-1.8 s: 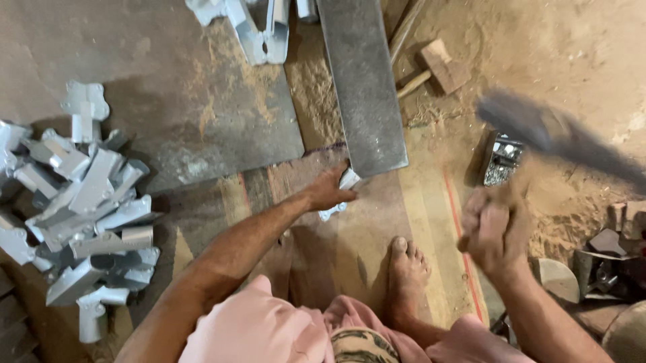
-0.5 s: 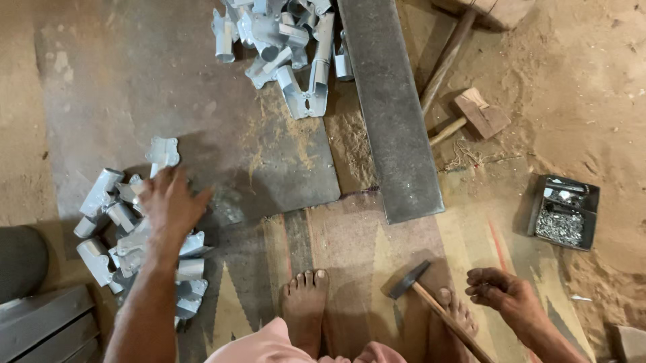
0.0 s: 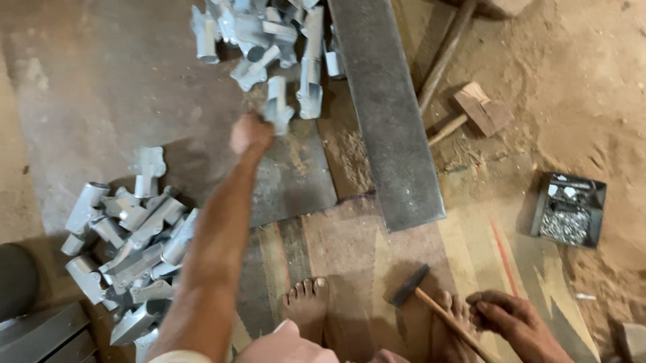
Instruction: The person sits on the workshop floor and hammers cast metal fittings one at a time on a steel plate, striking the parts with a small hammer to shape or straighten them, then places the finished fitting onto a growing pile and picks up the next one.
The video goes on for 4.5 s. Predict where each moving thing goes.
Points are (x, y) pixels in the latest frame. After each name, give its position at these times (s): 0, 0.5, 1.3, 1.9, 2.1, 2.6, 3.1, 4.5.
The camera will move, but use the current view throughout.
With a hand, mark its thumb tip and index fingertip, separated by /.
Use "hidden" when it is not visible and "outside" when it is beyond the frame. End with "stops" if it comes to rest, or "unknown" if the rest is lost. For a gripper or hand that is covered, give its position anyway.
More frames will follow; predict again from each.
small wooden-handled hammer: (429, 302) (429, 302) (429, 302) (429, 302) (429, 302) (430, 308) (444, 290) (441, 251)
silver metal fitting: (278, 105) (276, 225) (310, 246) (373, 297) (370, 293) (375, 265) (381, 255) (377, 249)
left hand: (265, 124)/(258, 119) (288, 217)/(263, 186) (321, 232)/(309, 210) (388, 305)/(396, 257) (384, 298)/(390, 254) (387, 262)/(381, 224) (394, 251)/(385, 218) (396, 244)/(380, 212)
right hand: (481, 304)/(471, 300) (404, 243)/(409, 243) (417, 234)/(410, 232) (394, 288)/(395, 295) (406, 287)/(403, 283) (456, 332)/(467, 317) (474, 318)/(478, 319) (470, 276)/(473, 282)

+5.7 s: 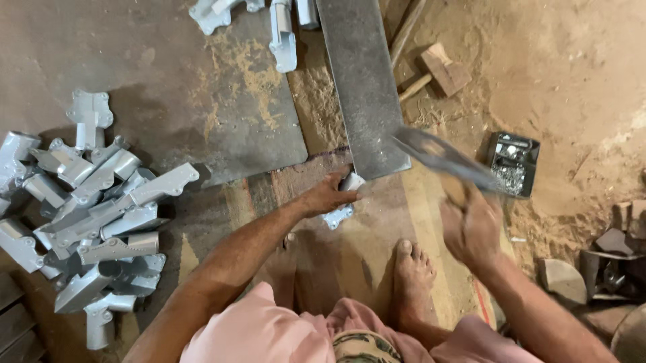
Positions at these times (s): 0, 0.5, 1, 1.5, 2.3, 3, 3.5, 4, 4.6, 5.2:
small wooden-handled hammer: (454, 179) (387, 238) (390, 248) (390, 248) (390, 248) (390, 248) (390, 248) (390, 248) (393, 249) (401, 247)
silver metal fitting: (343, 199) (211, 155) (76, 201) stops
silver metal fitting: (283, 38) (283, 38) (283, 38) (278, 50) (255, 179) (263, 201) (289, 217) (336, 240) (333, 224) (347, 209)
left hand: (359, 197)/(346, 170) (229, 162)/(228, 141) (196, 115)/(179, 101) (280, 49)/(264, 43) (264, 193)/(249, 166) (278, 192)/(269, 181) (305, 208)/(297, 193) (352, 242)/(357, 206) (346, 225)/(347, 187) (360, 205)/(347, 173)
right hand: (443, 206)/(447, 198) (413, 266)/(411, 249) (434, 243)/(426, 237) (434, 265)/(432, 266) (363, 191)/(359, 188) (388, 208)/(390, 220) (391, 225)/(391, 238) (360, 234)/(357, 233) (405, 271)/(414, 257) (426, 268)/(434, 272)

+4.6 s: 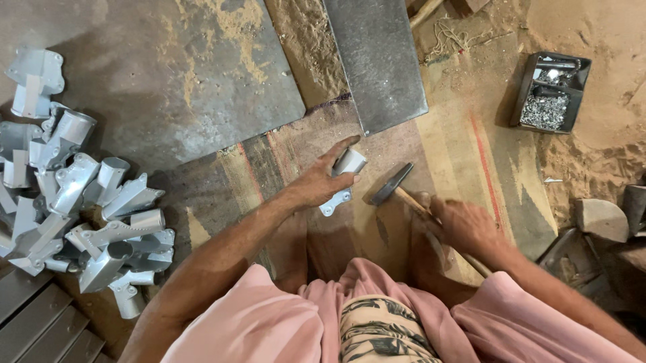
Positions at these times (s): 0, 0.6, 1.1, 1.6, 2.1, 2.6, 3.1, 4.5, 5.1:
small wooden-handled hammer: (409, 199) (417, 196) (407, 153) (431, 157) (406, 148) (448, 153) (409, 145) (428, 173) (442, 99)
silver metal fitting: (342, 179) (356, 160) (356, 157) (356, 154) (354, 154) (355, 153) (355, 152) (352, 149) (351, 146)
left hand: (356, 179)/(354, 137) (371, 156)/(353, 121) (371, 152)/(356, 119) (371, 149)/(355, 120) (372, 147)/(361, 113) (373, 147)/(361, 113) (373, 147)/(363, 111) (370, 146)/(362, 112) (372, 143)/(359, 105)
right hand: (423, 221)/(433, 205) (446, 217)/(455, 219) (435, 190)/(453, 185) (440, 184)/(455, 175) (434, 183)/(451, 179) (450, 176)/(463, 172) (439, 179)/(454, 176) (437, 158)/(454, 153) (459, 150)/(470, 143)

